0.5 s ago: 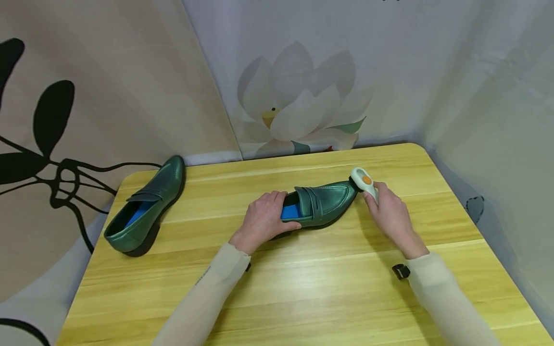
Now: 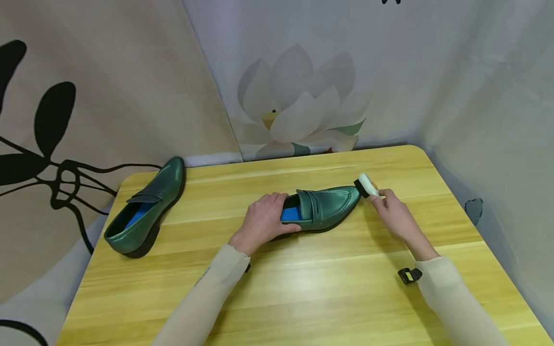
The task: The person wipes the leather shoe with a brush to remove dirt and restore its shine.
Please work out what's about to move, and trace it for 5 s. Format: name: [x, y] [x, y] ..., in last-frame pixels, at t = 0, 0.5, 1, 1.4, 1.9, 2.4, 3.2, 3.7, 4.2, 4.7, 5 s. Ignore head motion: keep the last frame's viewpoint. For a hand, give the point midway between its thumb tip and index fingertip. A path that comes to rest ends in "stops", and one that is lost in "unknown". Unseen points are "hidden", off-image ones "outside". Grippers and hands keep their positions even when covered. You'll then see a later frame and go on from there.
white and orange shoe brush: [370, 188] [376, 202] [352, 214] [359, 204] [342, 212] [370, 191] [375, 193] [362, 199] [359, 202] [373, 193] [355, 204]
right hand: [369, 193] [374, 208] [352, 221] [359, 211] [344, 216] [369, 197] [373, 200] [361, 205] [360, 208] [371, 199] [356, 208]

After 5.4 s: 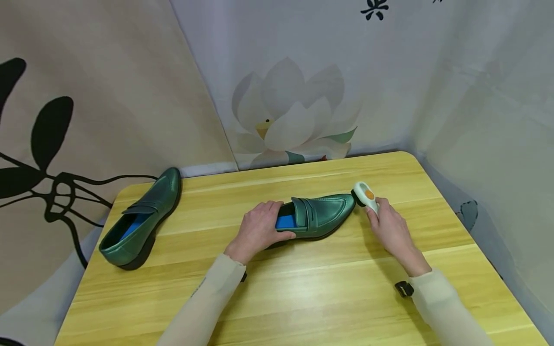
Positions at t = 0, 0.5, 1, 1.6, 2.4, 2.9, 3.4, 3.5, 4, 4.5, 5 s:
green leather loafer: [306, 218] [307, 219] [307, 217] [308, 217] [309, 201] [309, 201] [309, 203] stops
left hand: [283, 219] [283, 220] [283, 220] [278, 220] [280, 206] [281, 207] [280, 212] [280, 213] [277, 217] stops

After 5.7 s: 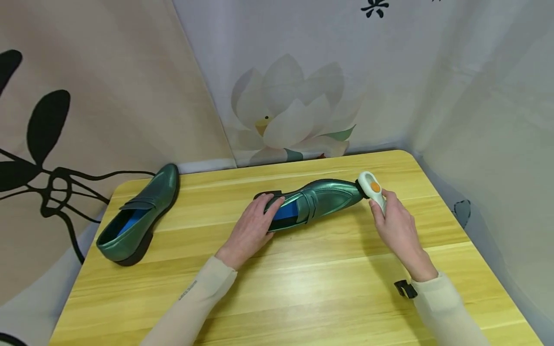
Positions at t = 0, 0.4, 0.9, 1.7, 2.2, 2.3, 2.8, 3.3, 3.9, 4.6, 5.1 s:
green leather loafer: [308, 204] [309, 204] [307, 207] [307, 208] [307, 210] [307, 210] [313, 212] stops
white and orange shoe brush: [373, 190] [373, 190] [369, 191] [337, 194] [349, 198] [356, 197] [371, 196] [342, 195] [364, 193] [360, 194] [333, 207]
right hand: [371, 196] [371, 197] [367, 198] [335, 200] [350, 205] [356, 204] [369, 203] [343, 200] [361, 200] [357, 199] [334, 212]

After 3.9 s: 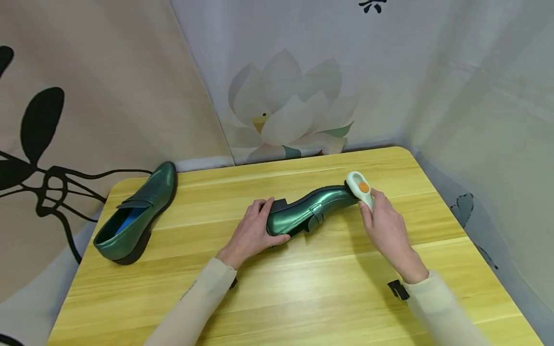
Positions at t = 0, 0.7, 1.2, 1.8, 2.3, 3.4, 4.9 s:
white and orange shoe brush: [363, 190] [359, 191] [332, 204] [334, 202] [308, 216] [314, 207] [324, 202]
right hand: [360, 197] [356, 196] [332, 209] [332, 208] [309, 221] [313, 211] [323, 206]

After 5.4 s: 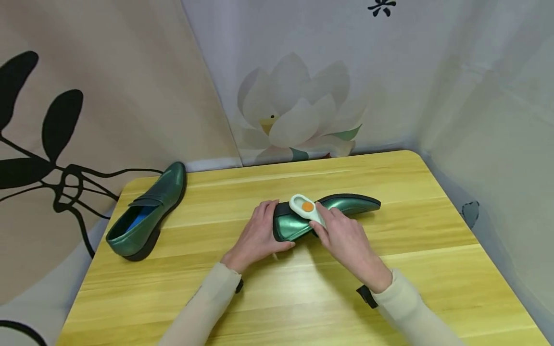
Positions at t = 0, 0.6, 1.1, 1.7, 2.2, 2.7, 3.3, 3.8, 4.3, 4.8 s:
white and orange shoe brush: [308, 210] [356, 198] [325, 208] [351, 201] [357, 200] [345, 206] [365, 198] [336, 201] [382, 193] [371, 192]
right hand: [309, 214] [353, 203] [325, 213] [351, 207] [357, 206] [345, 212] [363, 205] [339, 207] [378, 199] [369, 198]

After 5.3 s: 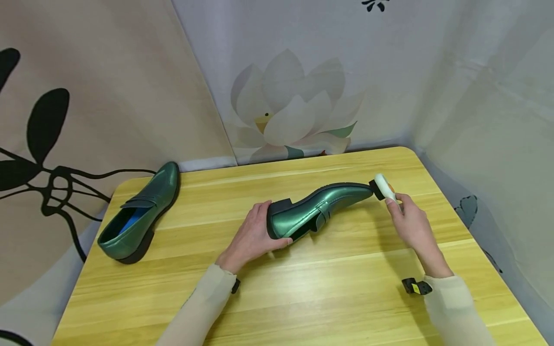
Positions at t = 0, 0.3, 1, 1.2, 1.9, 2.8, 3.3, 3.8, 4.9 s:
white and orange shoe brush: [385, 190] [387, 192] [350, 195] [345, 196] [353, 189] [329, 201] [314, 211] [302, 214] [357, 187]
right hand: [386, 196] [385, 198] [349, 200] [345, 202] [352, 196] [328, 206] [314, 215] [305, 217] [356, 192]

